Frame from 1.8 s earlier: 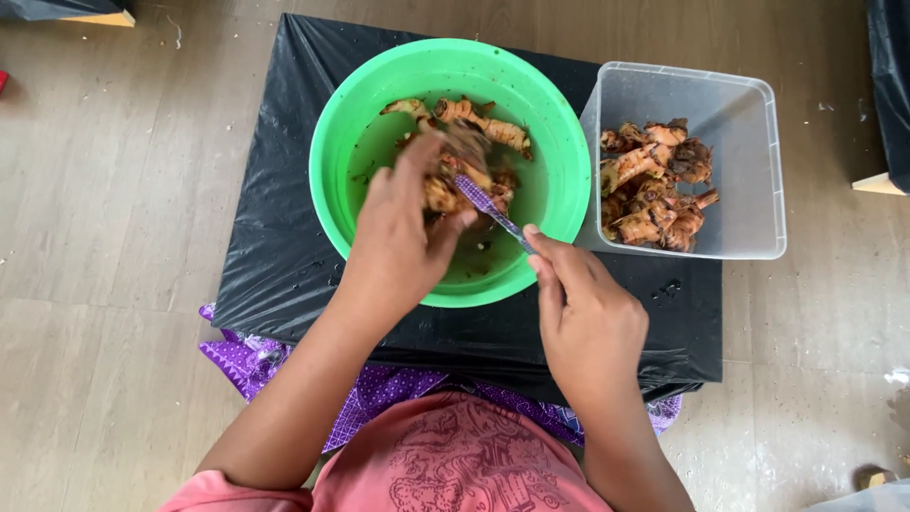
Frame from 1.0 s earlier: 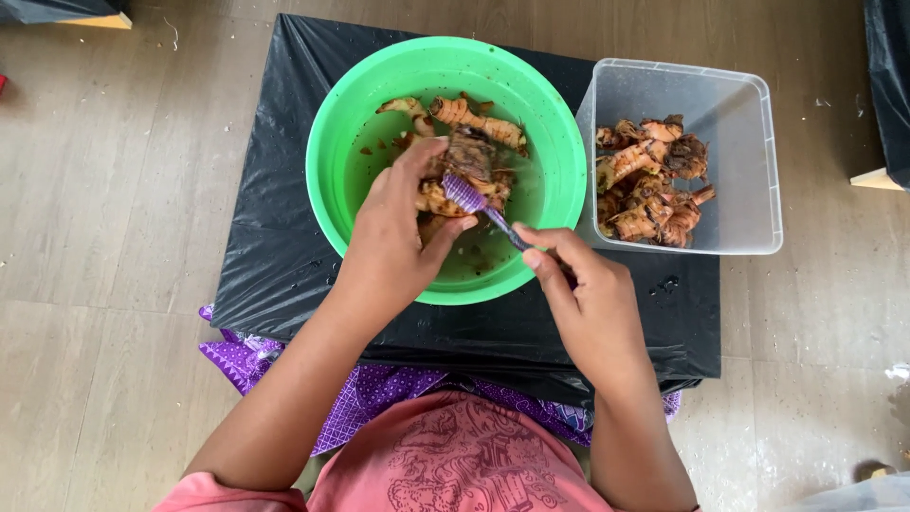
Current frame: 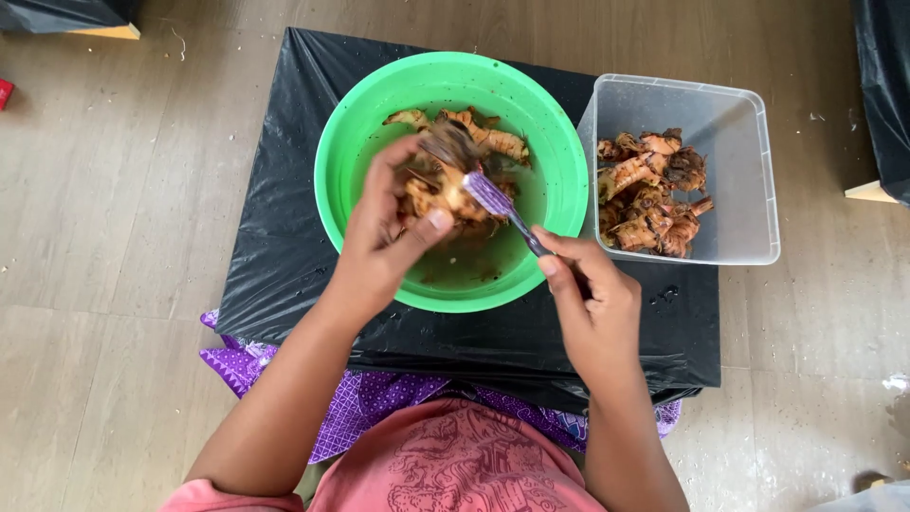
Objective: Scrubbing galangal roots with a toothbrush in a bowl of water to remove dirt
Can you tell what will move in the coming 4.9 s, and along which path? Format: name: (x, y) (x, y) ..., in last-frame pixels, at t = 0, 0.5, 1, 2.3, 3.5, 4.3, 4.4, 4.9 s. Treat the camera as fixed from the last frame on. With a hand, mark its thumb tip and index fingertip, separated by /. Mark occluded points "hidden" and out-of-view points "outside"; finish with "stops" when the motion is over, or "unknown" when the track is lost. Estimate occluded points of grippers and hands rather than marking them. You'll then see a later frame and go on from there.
purple toothbrush: (522, 229) (525, 229) (563, 212) (545, 221) (542, 219) (547, 227) (550, 227) (554, 235)
knobby tan galangal root: (445, 181) (455, 194) (479, 212) (471, 218) (474, 212) (472, 203) (468, 205) (466, 210)
left hand: (446, 216)/(427, 140) (443, 227)/(442, 147) (482, 258)/(475, 168) (458, 246)/(472, 171) (470, 240)/(470, 167) (467, 244)/(470, 174) (468, 241)/(463, 184) (465, 234)/(467, 199)
right hand: (545, 264)/(539, 237) (546, 261)/(535, 237) (585, 239)/(578, 217) (564, 241)/(557, 222) (561, 246)/(555, 226) (570, 252)/(561, 235) (571, 253)/(561, 236) (573, 259)/(566, 240)

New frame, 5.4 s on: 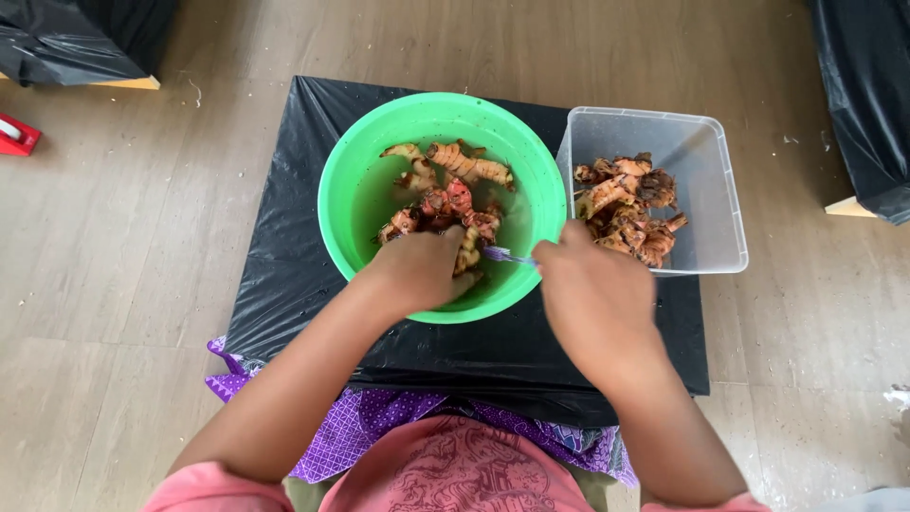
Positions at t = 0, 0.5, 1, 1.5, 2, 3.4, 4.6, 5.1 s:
purple toothbrush: (526, 260) (517, 254) (546, 238) (500, 231) (481, 237) (502, 241) (538, 234) (524, 247)
knobby tan galangal root: (466, 250) (451, 219) (440, 202) (456, 215) (433, 200) (469, 219) (473, 226) (434, 218)
left hand: (468, 279)/(447, 248) (458, 249)/(442, 226) (447, 233)/(427, 188) (478, 247)/(436, 213) (460, 230)/(411, 204) (454, 250)/(455, 221) (455, 253)/(460, 242) (440, 229)/(412, 205)
right hand: (549, 263)/(543, 269) (535, 257)/(530, 257) (567, 261)/(557, 229) (520, 263)/(508, 232) (502, 272)/(487, 246) (524, 279)/(516, 241) (559, 265)/(549, 231) (546, 282)/(534, 245)

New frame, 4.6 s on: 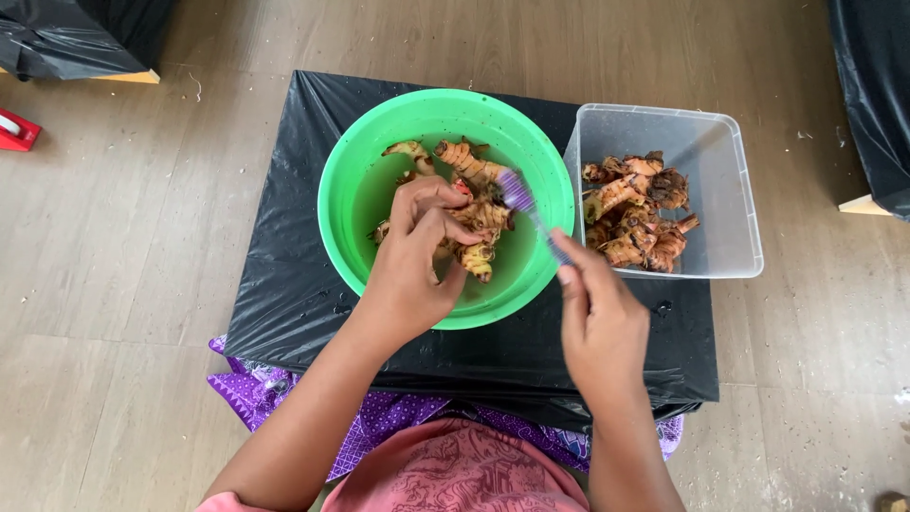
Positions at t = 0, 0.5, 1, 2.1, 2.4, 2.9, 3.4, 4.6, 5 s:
purple toothbrush: (546, 236) (532, 249) (526, 251) (519, 255) (538, 240) (530, 245) (511, 252) (517, 241) (504, 258)
knobby tan galangal root: (479, 228) (439, 219) (445, 228) (442, 213) (453, 214) (444, 217) (435, 212) (451, 209) (441, 203)
left hand: (461, 255)/(466, 244) (446, 230)/(417, 207) (445, 236)/(421, 224) (453, 223)/(437, 193) (446, 210)/(445, 178) (407, 190)/(431, 183) (394, 185)/(426, 184) (467, 232)/(455, 182) (463, 238)/(432, 190)
right hand: (568, 267)/(558, 232) (554, 285)/(542, 247) (551, 277)/(535, 249) (539, 282)/(528, 249) (556, 271)/(548, 233) (545, 275)/(538, 243) (535, 282)/(520, 247) (542, 272)/(527, 233) (525, 290)/(507, 251)

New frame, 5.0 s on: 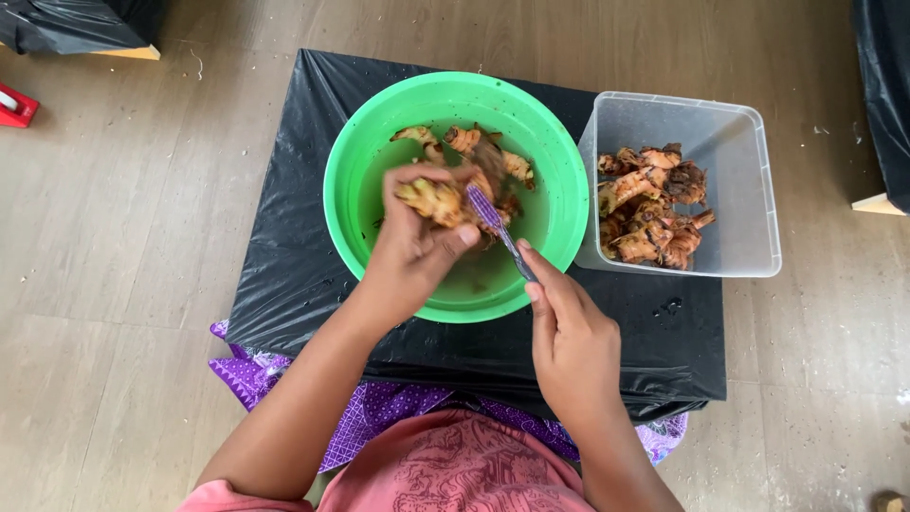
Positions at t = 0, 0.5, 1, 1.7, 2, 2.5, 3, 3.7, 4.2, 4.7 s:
purple toothbrush: (515, 252) (504, 246) (498, 251) (581, 225) (576, 230) (565, 246) (570, 238) (544, 237) (539, 248) (539, 243)
knobby tan galangal root: (451, 193) (456, 200) (463, 204) (389, 160) (472, 269) (471, 270) (470, 245) (466, 208) (453, 188) (458, 189)
left hand: (473, 230)/(441, 179) (466, 245)/(443, 180) (470, 242)/(465, 167) (421, 183)/(363, 102) (482, 284)/(476, 259) (449, 292)/(480, 246) (481, 273)/(492, 233) (472, 246)/(465, 143) (462, 237)/(434, 151) (456, 231)/(440, 156)
right hand: (535, 285)/(518, 244) (525, 288)/(517, 246) (518, 293)/(506, 253) (592, 270)/(592, 229) (598, 273)/(586, 233) (585, 281)/(573, 245) (594, 276)/(581, 241) (565, 263)/(554, 229) (564, 285)/(549, 257) (558, 280)/(551, 251)

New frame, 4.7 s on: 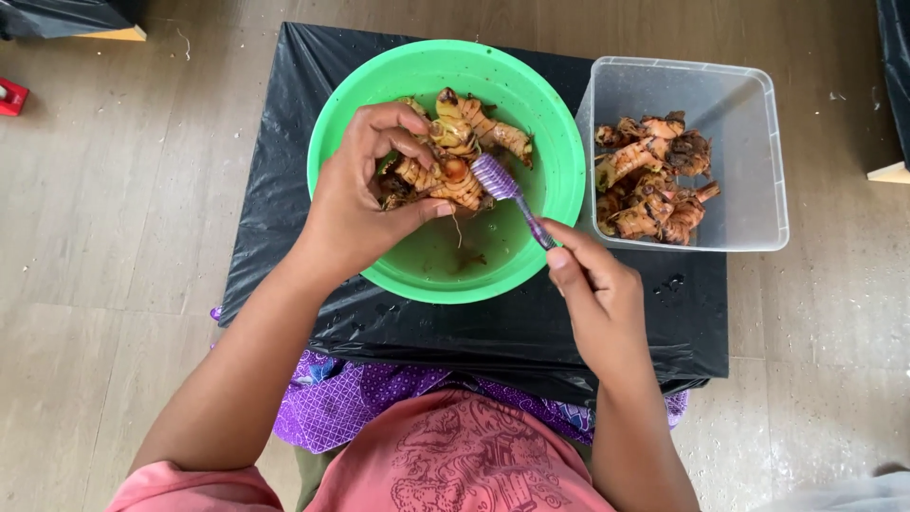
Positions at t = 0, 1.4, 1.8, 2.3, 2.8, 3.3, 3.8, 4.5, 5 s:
knobby tan galangal root: (441, 164) (451, 182) (445, 178) (447, 177) (447, 178) (446, 181) (447, 180) (447, 179) (483, 135)
left hand: (442, 209)/(419, 127) (433, 214)/(454, 142) (428, 199)/(452, 139) (425, 197)/(449, 130) (426, 197)/(446, 128) (426, 197)/(446, 129) (427, 198)/(447, 130) (428, 197)/(449, 126) (474, 172)/(485, 103)
right hand: (551, 257)/(543, 228) (564, 246)/(552, 211) (560, 246)/(547, 211) (559, 245)/(549, 211) (559, 243)/(549, 208) (559, 245)/(547, 210) (557, 244)/(547, 209) (559, 243)/(547, 211) (558, 249)/(555, 218)

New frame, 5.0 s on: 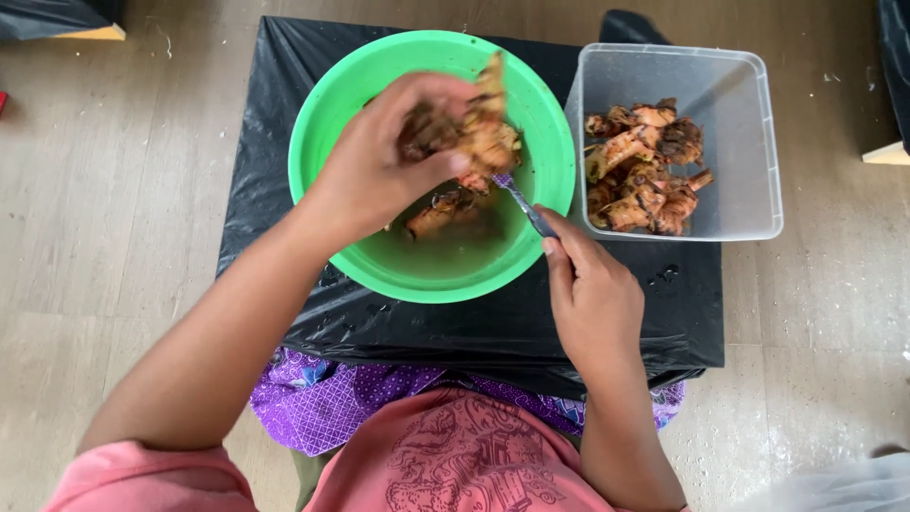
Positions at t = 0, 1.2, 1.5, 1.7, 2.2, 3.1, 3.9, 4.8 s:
knobby tan galangal root: (469, 131) (620, 166) stops
pink-red branched galangal root: (471, 179) (471, 179) (471, 179) (431, 163) (416, 139) (415, 144) (406, 149) (414, 165)
left hand: (461, 169)/(471, 98) (518, 85)/(559, 67) (386, 202)/(369, 152) (397, 207)/(385, 160) (383, 158)/(381, 119) (432, 242)/(416, 193) (393, 209)/(382, 137) (392, 156)/(391, 93)

